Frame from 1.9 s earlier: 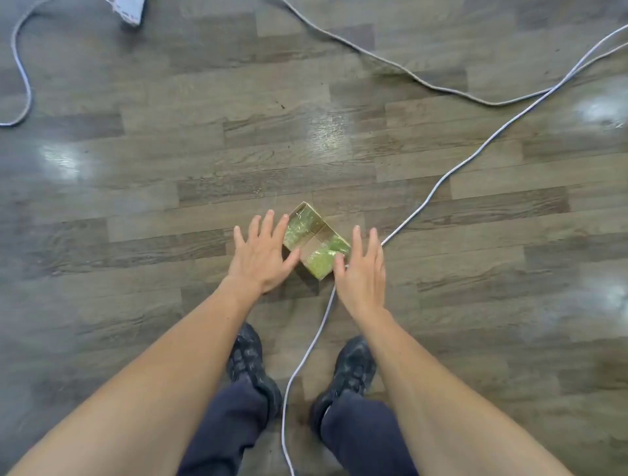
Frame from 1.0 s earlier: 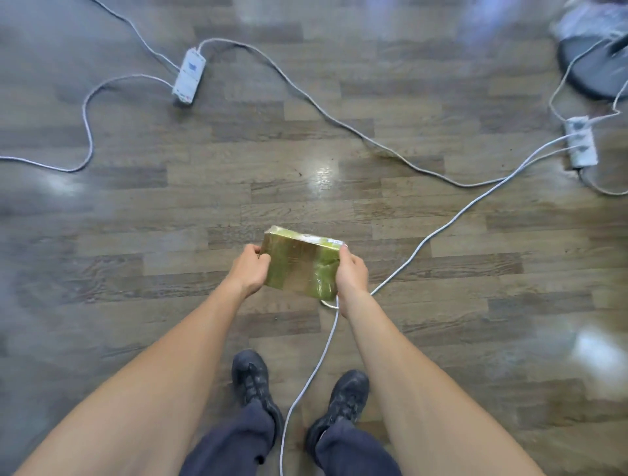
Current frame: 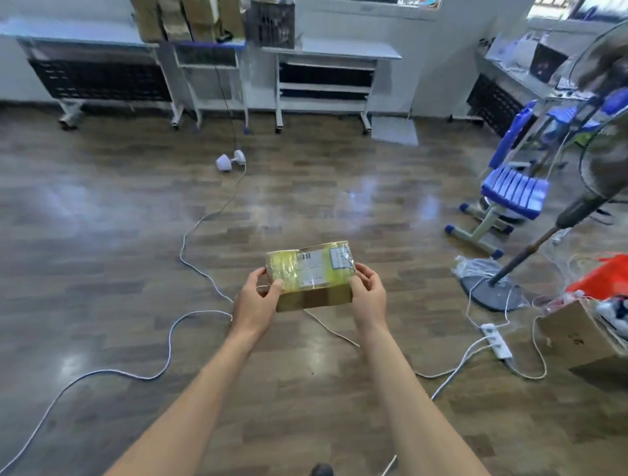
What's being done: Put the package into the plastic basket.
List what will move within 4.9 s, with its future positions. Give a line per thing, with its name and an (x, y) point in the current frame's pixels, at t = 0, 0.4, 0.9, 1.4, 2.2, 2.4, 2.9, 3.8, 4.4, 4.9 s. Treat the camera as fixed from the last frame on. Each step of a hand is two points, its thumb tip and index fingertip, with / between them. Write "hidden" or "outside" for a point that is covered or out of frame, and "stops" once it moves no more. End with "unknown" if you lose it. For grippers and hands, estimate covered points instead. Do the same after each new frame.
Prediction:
yellow-green taped cardboard package: (311, 276) (333, 155) (325, 57) (326, 16) outside outside outside outside outside outside
left hand: (279, 279)/(269, 269) (299, 155)/(288, 147) (300, 53)/(291, 48) (307, 10)/(301, 8) outside outside outside outside outside outside
right hand: (349, 280)/(353, 267) (366, 176)/(373, 156) (349, 73)/(356, 57) (344, 27)/(348, 16) outside outside outside outside outside outside

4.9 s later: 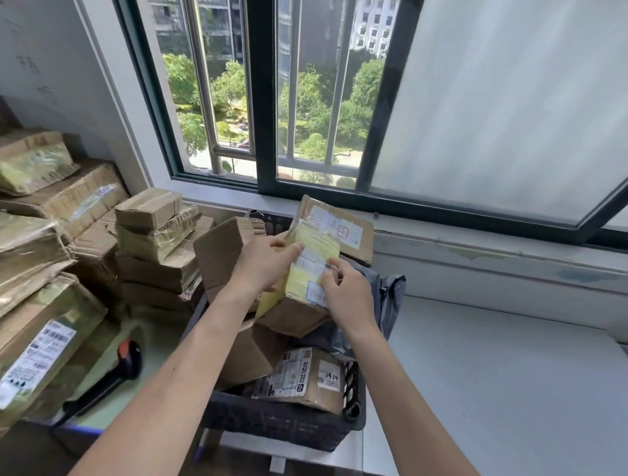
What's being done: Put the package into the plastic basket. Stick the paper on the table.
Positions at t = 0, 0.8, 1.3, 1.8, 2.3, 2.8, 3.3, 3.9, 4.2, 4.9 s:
yellow-green taped cardboard package: (299, 278) (270, 274) stops
square paper card marked 待处理: hidden (368, 346) (368, 346) (368, 346) (367, 347) (357, 350) (366, 339) (400, 317) (417, 323) (435, 323)
left hand: (302, 242)/(290, 241) (391, 248)/(361, 217) (469, 313)/(439, 294) (414, 365)/(399, 363) (382, 361)/(367, 361) (368, 368)/(372, 377) (377, 362)/(383, 364) (405, 330)/(397, 327) (427, 322)/(420, 319) (415, 300)/(430, 307)
right hand: (326, 269)/(328, 257) (407, 265)/(404, 237) (453, 310)/(439, 280) (414, 343)/(400, 323) (383, 328)/(372, 324) (369, 330)/(363, 321) (391, 322)/(382, 307) (433, 317)/(427, 317) (450, 323)/(442, 320) (458, 316)/(460, 320)

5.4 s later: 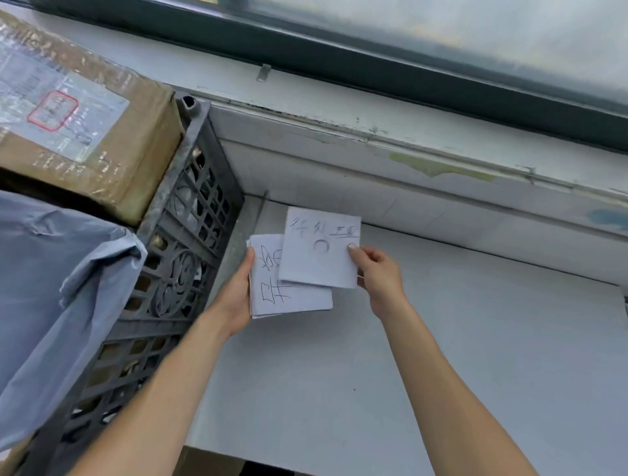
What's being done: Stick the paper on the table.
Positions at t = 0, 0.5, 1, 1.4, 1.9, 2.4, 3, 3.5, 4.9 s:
square paper card marked 异常: (280, 285) (286, 320) (297, 299) (294, 294) (295, 292) (367, 287) (427, 269) (415, 283) (413, 261)
square paper card marked 已完成: hidden hidden hidden hidden hidden hidden (416, 294) (400, 294) (447, 316)
left hand: (254, 248)/(282, 255) (251, 289)/(278, 298) (266, 268)/(290, 278) (264, 262)/(288, 272) (265, 260)/(289, 270) (346, 254)/(367, 268) (395, 278)/(392, 273) (385, 281)/(383, 277) (409, 283)/(410, 281)
right hand: (349, 248)/(349, 254) (345, 244)/(346, 245) (340, 236)/(343, 243) (342, 238)/(342, 244) (355, 235)/(350, 244) (403, 291)/(404, 295) (449, 300)/(443, 301) (463, 293)/(458, 292) (446, 305)/(442, 308)

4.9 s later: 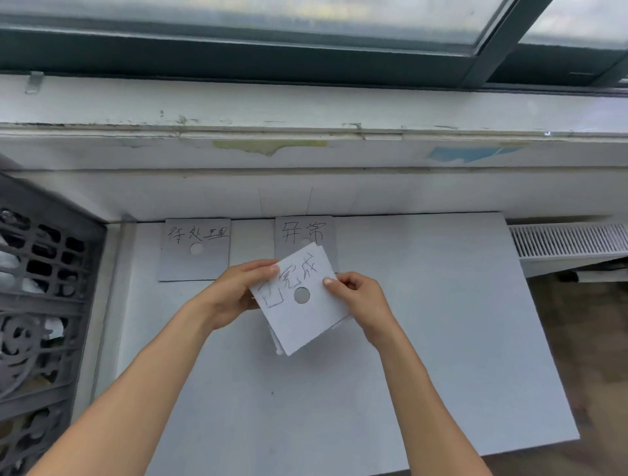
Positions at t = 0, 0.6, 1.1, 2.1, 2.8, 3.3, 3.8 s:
square paper card marked 已完成: (301, 296) (402, 270) (421, 235) (455, 224) stops
square paper card marked 处理中: hidden (344, 283) (346, 283) (434, 257) (464, 239) (471, 237) (471, 235)
left hand: (280, 271)/(288, 267) (350, 277)/(352, 275) (326, 283)/(329, 281) (415, 258)/(417, 256) (426, 284)/(415, 256) (424, 282)/(415, 256) (419, 282)/(410, 256)
right hand: (327, 281)/(327, 285) (407, 264)/(407, 267) (428, 234)/(429, 237) (463, 265)/(461, 263) (493, 240)/(494, 241) (496, 233)/(501, 228) (454, 255)/(460, 235)

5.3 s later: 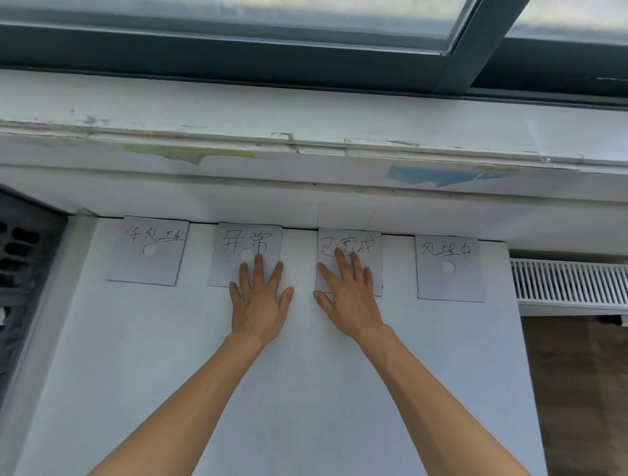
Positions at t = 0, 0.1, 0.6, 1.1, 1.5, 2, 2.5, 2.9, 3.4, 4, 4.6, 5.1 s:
square paper card marked 待处理: (149, 251) (149, 251) (140, 251) (137, 250) (132, 247) (129, 248) stops
square paper card marked 异常: (246, 256) (246, 255) (246, 254) (238, 254) (234, 251) (231, 252) (231, 250) (231, 255) (231, 255) (231, 255) (236, 252) (236, 252)
square paper card marked 已完成: (349, 261) (348, 261) (346, 262) (346, 262) (346, 262) (346, 262) (346, 262) (345, 260) (331, 260) stops
long clear plastic strip: hidden hidden hidden hidden hidden hidden hidden hidden hidden hidden (26, 313) (21, 333)
left hand: (288, 286)/(276, 260) (287, 285)/(273, 258) (179, 273)/(161, 254) (174, 270)/(156, 252) (168, 269)/(150, 249) (166, 269)/(148, 250) (203, 277)/(201, 252) (246, 285)/(251, 259) (246, 284)/(252, 260) (234, 276)/(234, 248) (1, 397)/(4, 387) outside/(9, 404)
right hand: (318, 289)/(322, 261) (317, 288)/(322, 260) (221, 291)/(222, 261) (204, 296)/(210, 266) (196, 292)/(202, 262) (193, 292)/(199, 263) (212, 276)/(219, 249) (319, 279)/(331, 255) (305, 280)/(319, 254) (308, 278)/(325, 252) (87, 292)/(94, 300) (35, 282)/(61, 284)

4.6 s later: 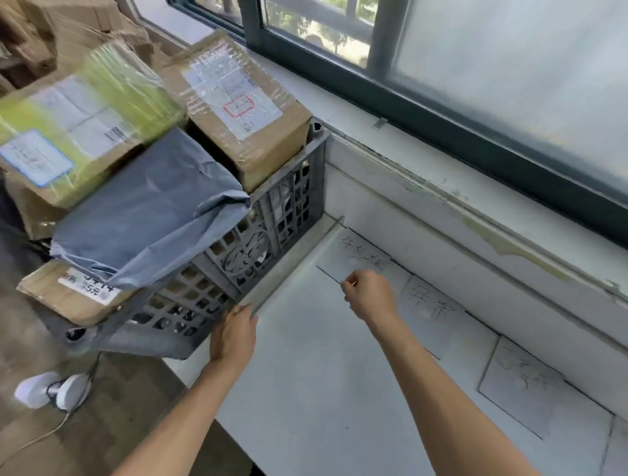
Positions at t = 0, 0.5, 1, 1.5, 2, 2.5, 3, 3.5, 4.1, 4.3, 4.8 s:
long clear plastic strip: (289, 268) (277, 278) (275, 276) (326, 319) (356, 335) (356, 334) (356, 332) (356, 331) (356, 334) (356, 334) (339, 347)
left hand: (252, 313)/(249, 306) (246, 309)/(247, 320) (235, 314)/(237, 326) (300, 372)/(301, 375) (334, 390)/(332, 393) (334, 389)/(332, 389) (333, 387)/(335, 378) (337, 386)/(335, 374) (334, 387)/(332, 391) (336, 387)/(333, 389) (259, 312)/(253, 301)
right hand: (348, 285)/(344, 291) (301, 250)/(311, 260) (305, 246)/(310, 256) (366, 293)/(371, 302) (386, 319)/(390, 330) (385, 318)/(389, 333) (386, 315)/(388, 330) (384, 309)/(388, 329) (388, 317)/(390, 332) (387, 316)/(389, 332) (324, 266)/(327, 282)

